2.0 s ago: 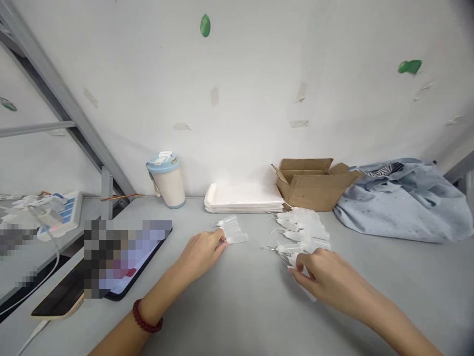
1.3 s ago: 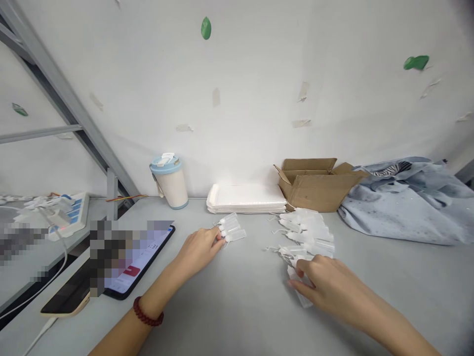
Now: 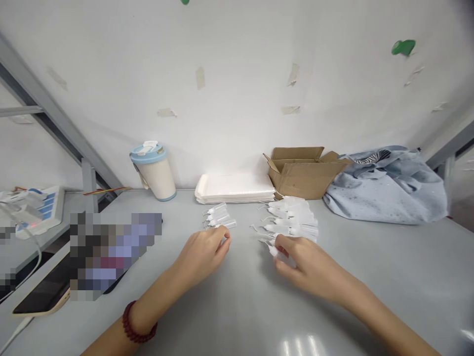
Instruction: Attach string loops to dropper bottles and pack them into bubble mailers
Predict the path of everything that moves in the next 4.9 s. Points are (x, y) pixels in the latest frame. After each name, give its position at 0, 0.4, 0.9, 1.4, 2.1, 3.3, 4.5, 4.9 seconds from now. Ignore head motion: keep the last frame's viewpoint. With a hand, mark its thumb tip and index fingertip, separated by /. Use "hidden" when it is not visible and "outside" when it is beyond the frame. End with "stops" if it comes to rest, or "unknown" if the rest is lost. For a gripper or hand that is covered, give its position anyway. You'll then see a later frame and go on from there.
small translucent dropper bottle: (282, 257) (282, 261) (272, 274) (267, 264) (268, 264) (267, 271) (231, 231) (226, 230)
left hand: (225, 240)/(226, 245) (249, 259)/(252, 242) (245, 244)/(249, 255) (249, 254)/(251, 260) (249, 255)/(251, 264) (252, 269)/(251, 280) (221, 238)/(220, 239) (216, 235)/(212, 241)
right hand: (279, 258)/(284, 262) (275, 248)/(267, 258) (268, 266)/(272, 282) (263, 259)/(265, 277) (264, 260)/(268, 280) (265, 272)/(268, 284) (280, 251)/(283, 251) (279, 265)/(284, 265)

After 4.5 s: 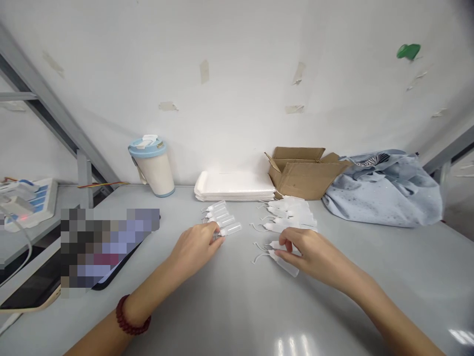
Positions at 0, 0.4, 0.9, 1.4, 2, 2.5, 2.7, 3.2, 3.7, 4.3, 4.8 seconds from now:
small translucent dropper bottle: (284, 262) (280, 260) (277, 259) (276, 248) (264, 265) (268, 260) (268, 260) (267, 260) (265, 262) (263, 259) (267, 259)
left hand: (220, 236)/(219, 236) (215, 232)/(211, 239) (212, 232)/(207, 239) (246, 249)/(248, 261) (247, 246)/(244, 261) (246, 243)/(241, 262) (246, 244)/(239, 263) (246, 245)/(241, 264) (248, 251)/(244, 268) (246, 246)/(245, 263) (246, 249)/(247, 263)
right hand: (279, 250)/(283, 250) (278, 264)/(283, 264) (275, 262)/(279, 262) (267, 250)/(269, 249) (258, 265)/(266, 277) (261, 260)/(267, 272) (261, 261)/(265, 271) (262, 262)/(268, 275) (259, 265)/(265, 278) (258, 264)/(261, 276) (260, 261)/(259, 269)

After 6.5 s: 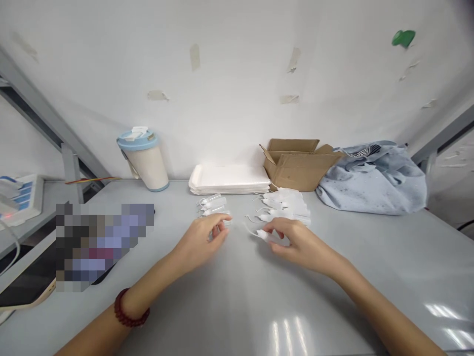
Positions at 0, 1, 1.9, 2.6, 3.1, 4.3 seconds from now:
small translucent dropper bottle: (269, 236) (262, 240) (260, 245) (258, 251) (263, 248) (259, 255)
left hand: (227, 231)/(233, 223) (241, 239)/(241, 252) (242, 246)/(242, 257) (244, 249)/(244, 264) (248, 248)/(245, 261) (245, 257)/(243, 271)
right hand: (274, 244)/(264, 236) (262, 238)/(257, 247) (261, 243)/(262, 253) (260, 247)/(260, 256) (264, 242)/(265, 254) (255, 245)/(256, 258)

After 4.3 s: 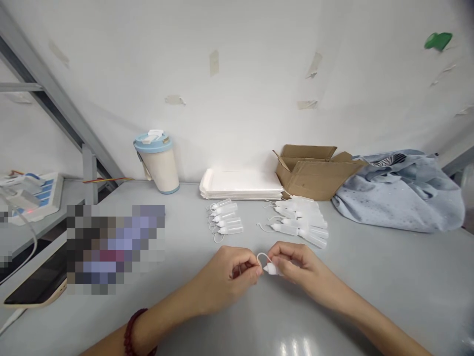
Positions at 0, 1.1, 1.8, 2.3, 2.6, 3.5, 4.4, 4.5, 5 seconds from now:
small translucent dropper bottle: (276, 269) (236, 231) (234, 232) (234, 232) (234, 232) (234, 232) (234, 232) (234, 232) hidden
small translucent dropper bottle: (284, 228) (281, 232) (281, 246) (277, 252) (276, 252) (273, 264) (268, 263) (267, 254) (235, 237)
left hand: (259, 270)/(256, 285) (230, 236)/(229, 245) (255, 247)/(253, 264) (255, 247)/(253, 270) (255, 249)/(258, 268) (258, 262)/(256, 286) (251, 255)/(248, 268) (244, 245)/(242, 257) (219, 223)/(218, 232)
right hand: (270, 257)/(271, 272) (282, 237)/(275, 232) (282, 236)/(275, 248) (280, 240)/(274, 252) (278, 243)/(275, 255) (273, 253)/(270, 265) (271, 258)/(263, 259) (271, 259)/(262, 253) (295, 226)/(289, 223)

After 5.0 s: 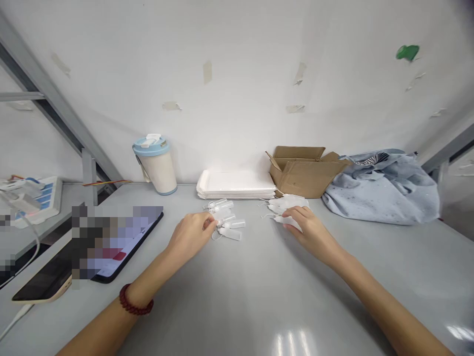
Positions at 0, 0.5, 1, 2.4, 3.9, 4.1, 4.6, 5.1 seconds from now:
small translucent dropper bottle: (289, 222) (286, 224) (270, 238) (268, 248) (267, 248) (267, 248) (267, 248) (263, 252)
left hand: (215, 221)/(214, 229) (233, 243)/(230, 255) (245, 237)/(245, 235) (241, 249)/(237, 268) (242, 249)/(236, 270) (242, 249)/(236, 269) (242, 249)/(236, 270) (242, 251)/(239, 271)
right hand: (287, 222)/(281, 220) (284, 226)/(278, 221) (272, 242)/(263, 234) (271, 252)/(261, 245) (270, 252)/(260, 244) (270, 252)/(260, 244) (270, 253)/(260, 245) (270, 254)/(258, 248)

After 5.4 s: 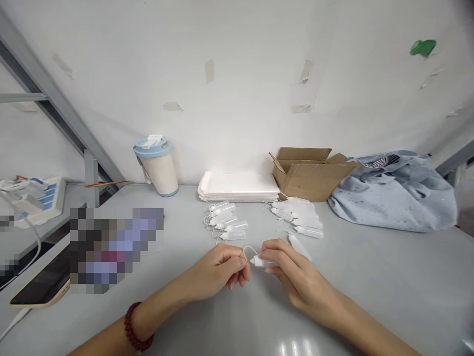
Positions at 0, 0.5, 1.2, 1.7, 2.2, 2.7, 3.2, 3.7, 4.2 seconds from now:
small translucent dropper bottle: (264, 262) (261, 265) (268, 250) (262, 244) (240, 227) stops
small translucent dropper bottle: (299, 246) (299, 246) hidden hidden hidden (298, 235) (289, 248) (276, 257) (273, 260)
left hand: (246, 261)/(246, 283) (246, 264)/(248, 286) (248, 246)/(245, 258) (243, 241)/(239, 256) (238, 253)/(249, 242) (245, 270)/(250, 273) (244, 261)/(251, 259) (254, 260)/(246, 276) (252, 250)/(245, 265)
right hand: (276, 265)/(258, 263) (275, 268)/(256, 264) (268, 253)/(262, 246) (271, 248)/(266, 239) (291, 232)/(295, 244) (294, 239)/(303, 247) (286, 248)/(290, 255) (272, 257)/(273, 257) (267, 263)/(267, 258)

